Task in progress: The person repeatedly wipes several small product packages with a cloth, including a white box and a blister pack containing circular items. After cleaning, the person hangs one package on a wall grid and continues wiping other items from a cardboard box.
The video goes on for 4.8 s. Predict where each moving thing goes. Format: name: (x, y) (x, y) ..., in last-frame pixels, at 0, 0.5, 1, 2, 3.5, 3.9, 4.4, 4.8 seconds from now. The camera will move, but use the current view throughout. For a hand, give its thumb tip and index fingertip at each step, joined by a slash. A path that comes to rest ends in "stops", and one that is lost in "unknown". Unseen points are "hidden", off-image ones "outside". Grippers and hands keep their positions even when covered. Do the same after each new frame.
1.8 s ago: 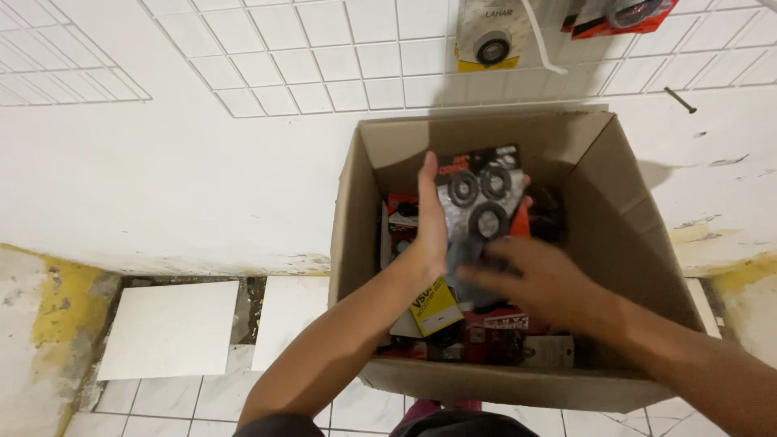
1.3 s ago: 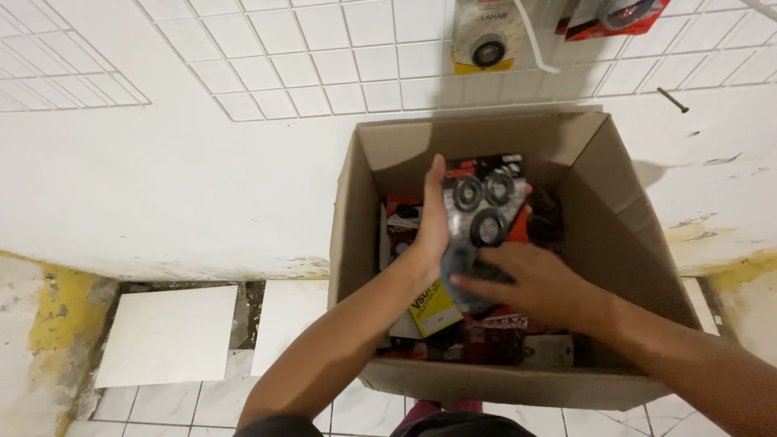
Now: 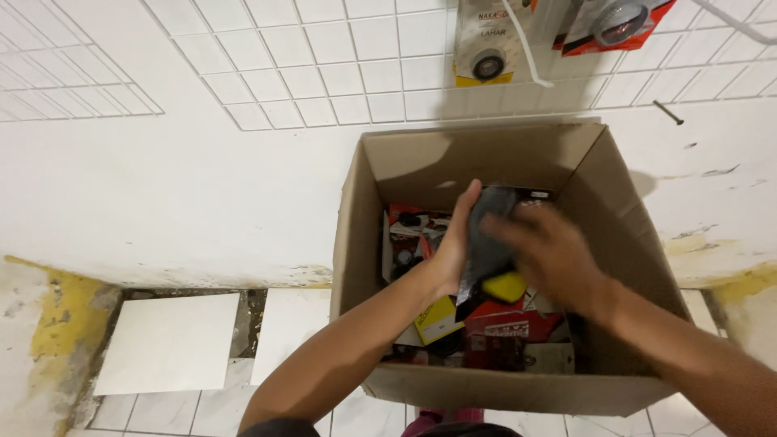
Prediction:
blister pack of black ring seals: (500, 249) (479, 230) (461, 214) (451, 208) (501, 223) (499, 243) (495, 221) (492, 235)
gray and yellow cloth: (493, 243) (496, 242) (503, 247) (502, 253) (477, 254) (508, 212) (479, 260) (523, 208)
left hand: (464, 179)/(516, 199) (435, 175)/(498, 183) (398, 153)/(469, 153) (463, 179)/(410, 166) (463, 181)/(510, 207) (478, 198)/(507, 223) (465, 176)/(518, 191) (475, 190)/(505, 217)
right hand: (519, 244)/(489, 225) (519, 247)/(493, 218) (511, 249)/(503, 215) (507, 271)/(499, 218) (470, 277)/(478, 264) (513, 247)/(506, 205) (501, 290)/(474, 271) (523, 231)/(525, 197)

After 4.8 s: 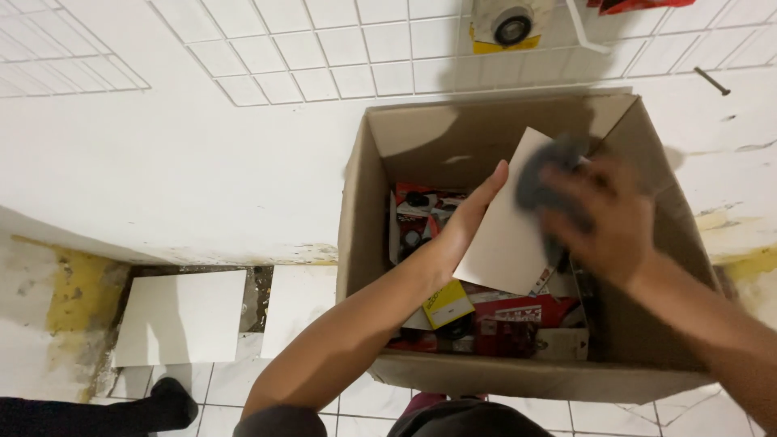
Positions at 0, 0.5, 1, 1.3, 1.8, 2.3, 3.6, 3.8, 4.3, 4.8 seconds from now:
blister pack of black ring seals: (516, 218) (517, 197) (511, 192) (512, 206) (510, 205) (498, 206) (520, 213) (511, 226) (512, 233) (509, 219)
gray and yellow cloth: (549, 187) (506, 214) (515, 219) (583, 162) (548, 193) (517, 208) (479, 286) (552, 174) (555, 187) (542, 201)
left hand: (498, 168)/(531, 198) (468, 150)/(527, 178) (450, 149)/(502, 162) (480, 158)/(513, 172) (466, 165)/(513, 187) (441, 160)/(493, 170) (474, 169)/(506, 190) (485, 177)/(522, 195) (499, 184)/(538, 210) (506, 184)/(530, 162)
right hand: (547, 213)/(553, 175) (517, 243)/(505, 213) (529, 238)/(513, 225) (577, 173)/(592, 129) (550, 225)/(550, 189) (529, 238)/(518, 205) (488, 307)/(465, 302) (541, 187)/(548, 140) (548, 193)/(562, 148) (528, 225)/(548, 158)

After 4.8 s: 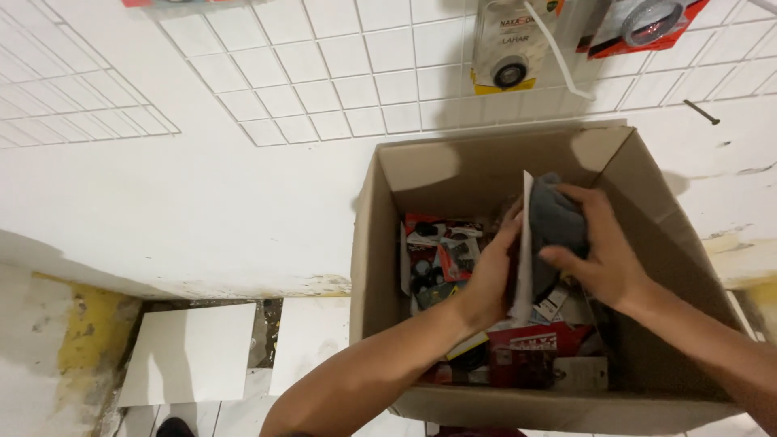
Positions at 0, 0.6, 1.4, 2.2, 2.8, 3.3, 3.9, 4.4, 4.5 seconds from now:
blister pack of black ring seals: (524, 249) (528, 209) (522, 214) (482, 189) (496, 194) (503, 204) (539, 257) (537, 253) (530, 238)
gray and yellow cloth: (555, 231) (606, 211) (504, 250) (529, 230) (552, 230) (553, 226) (574, 210) (572, 209) (600, 203)
left hand: (520, 215)/(541, 194) (489, 194)/(496, 184) (487, 181)/(477, 178) (435, 152)/(432, 147) (449, 174)/(453, 165) (458, 180)/(460, 175) (522, 216)/(539, 211) (519, 219)/(525, 202) (503, 201)/(501, 190)
right hand: (543, 254)/(558, 190) (592, 205)/(601, 176) (526, 272)/(506, 263) (541, 266)/(527, 237) (556, 254)/(541, 215) (555, 255)/(540, 213) (574, 231)/(574, 190) (572, 226)/(571, 184) (592, 215)/(593, 175)

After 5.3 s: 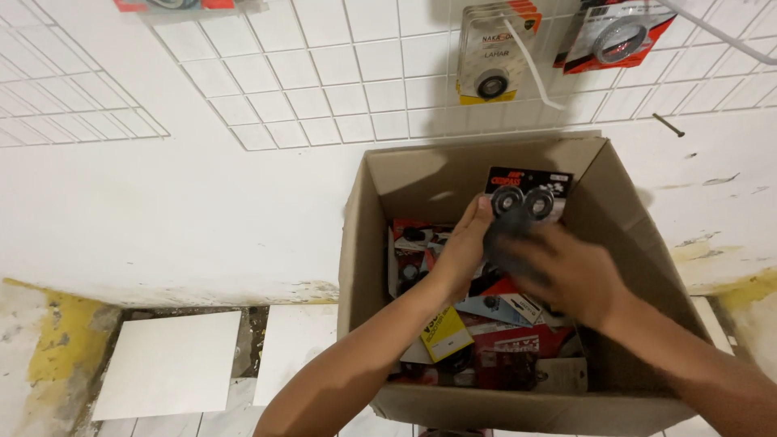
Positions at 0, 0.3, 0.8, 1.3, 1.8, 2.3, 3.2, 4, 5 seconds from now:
blister pack of black ring seals: (520, 228) (512, 237) (516, 237) (513, 223) (491, 203) (494, 211) (506, 224) (519, 224) (512, 232)
gray and yellow cloth: (512, 243) (547, 208) (539, 222) (515, 236) (518, 234) (535, 221) (551, 211) (502, 246) (546, 208)
left hand: (482, 202)/(496, 195) (482, 202)/(491, 193) (483, 201)/(489, 195) (484, 184)/(478, 183) (446, 170)/(444, 171) (450, 185)/(478, 179) (465, 191)/(471, 188) (478, 192)/(472, 193) (477, 198)/(468, 197)
right hand: (521, 272)/(505, 238) (548, 229)/(547, 190) (535, 239)/(535, 204) (517, 255)/(507, 227) (519, 256)/(510, 229) (537, 249)/(528, 208) (546, 221)/(556, 183) (509, 277)/(490, 256) (545, 220)/(547, 182)

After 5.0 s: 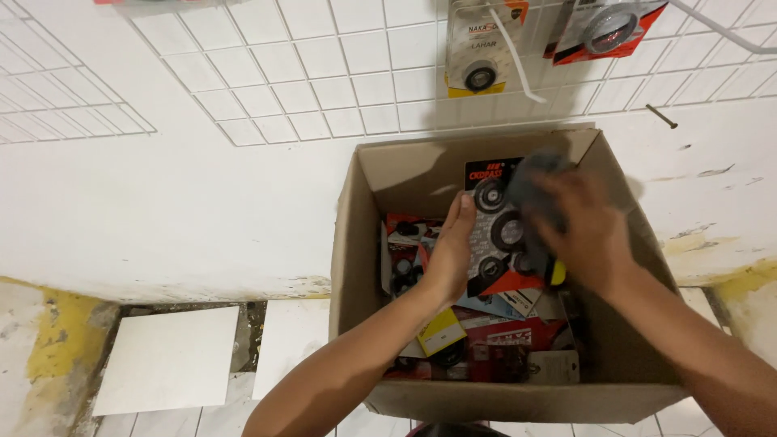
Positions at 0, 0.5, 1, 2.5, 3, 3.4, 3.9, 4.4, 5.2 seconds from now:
blister pack of black ring seals: (503, 228) (513, 234) (503, 226) (513, 250) (507, 251) (505, 249) (503, 243) (481, 216) (501, 227)
gray and yellow cloth: (538, 204) (559, 196) (558, 194) (539, 207) (521, 216) (527, 216) (533, 221) (516, 227) (502, 271)
left hand: (467, 194)/(459, 192) (480, 192)/(472, 193) (471, 193)/(477, 184) (489, 206)/(500, 201) (479, 184)/(506, 203) (487, 183)/(484, 194) (470, 185)/(481, 196) (440, 186)/(437, 185) (455, 185)/(450, 184)
right hand: (536, 215)/(539, 177) (550, 198)/(561, 164) (554, 207)/(560, 170) (535, 212)/(533, 178) (517, 236)/(511, 202) (519, 226)/(519, 190) (526, 237)/(524, 199) (512, 254)/(511, 215) (511, 300)/(499, 273)

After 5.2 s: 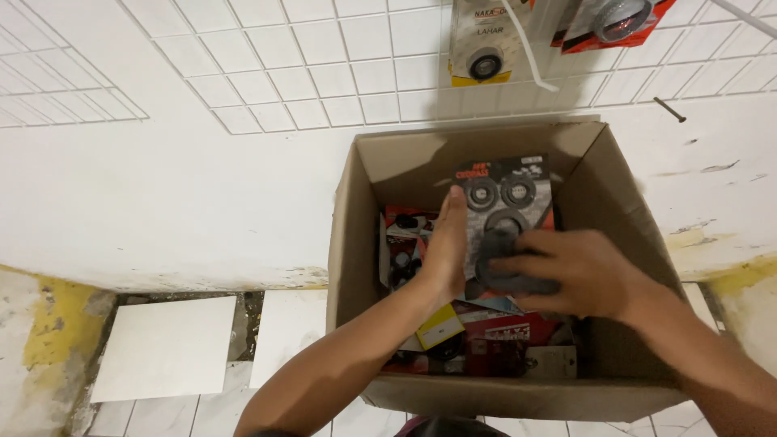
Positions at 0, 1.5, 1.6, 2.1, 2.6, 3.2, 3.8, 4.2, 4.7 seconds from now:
blister pack of black ring seals: (505, 221) (502, 231) (513, 236) (516, 220) (513, 196) (492, 229) (508, 219) (508, 220) (506, 230)
gray and yellow cloth: (505, 265) (539, 204) (510, 218) (499, 240) (588, 229) (521, 206) (493, 221) (504, 206) (544, 195)
left hand: (460, 176)/(454, 176) (479, 171)/(476, 172) (477, 179)/(477, 181) (468, 173)/(484, 175) (466, 179)/(450, 182) (440, 149)/(509, 186) (440, 157)/(511, 197) (447, 167)/(486, 189) (457, 153)/(512, 180)
right hand: (513, 295)/(501, 267) (529, 199)/(534, 157) (503, 249)/(496, 207) (501, 266)/(490, 233) (561, 207)/(547, 195) (497, 201)/(510, 157) (492, 249)/(480, 206) (501, 232)/(491, 197) (538, 183)/(543, 137)

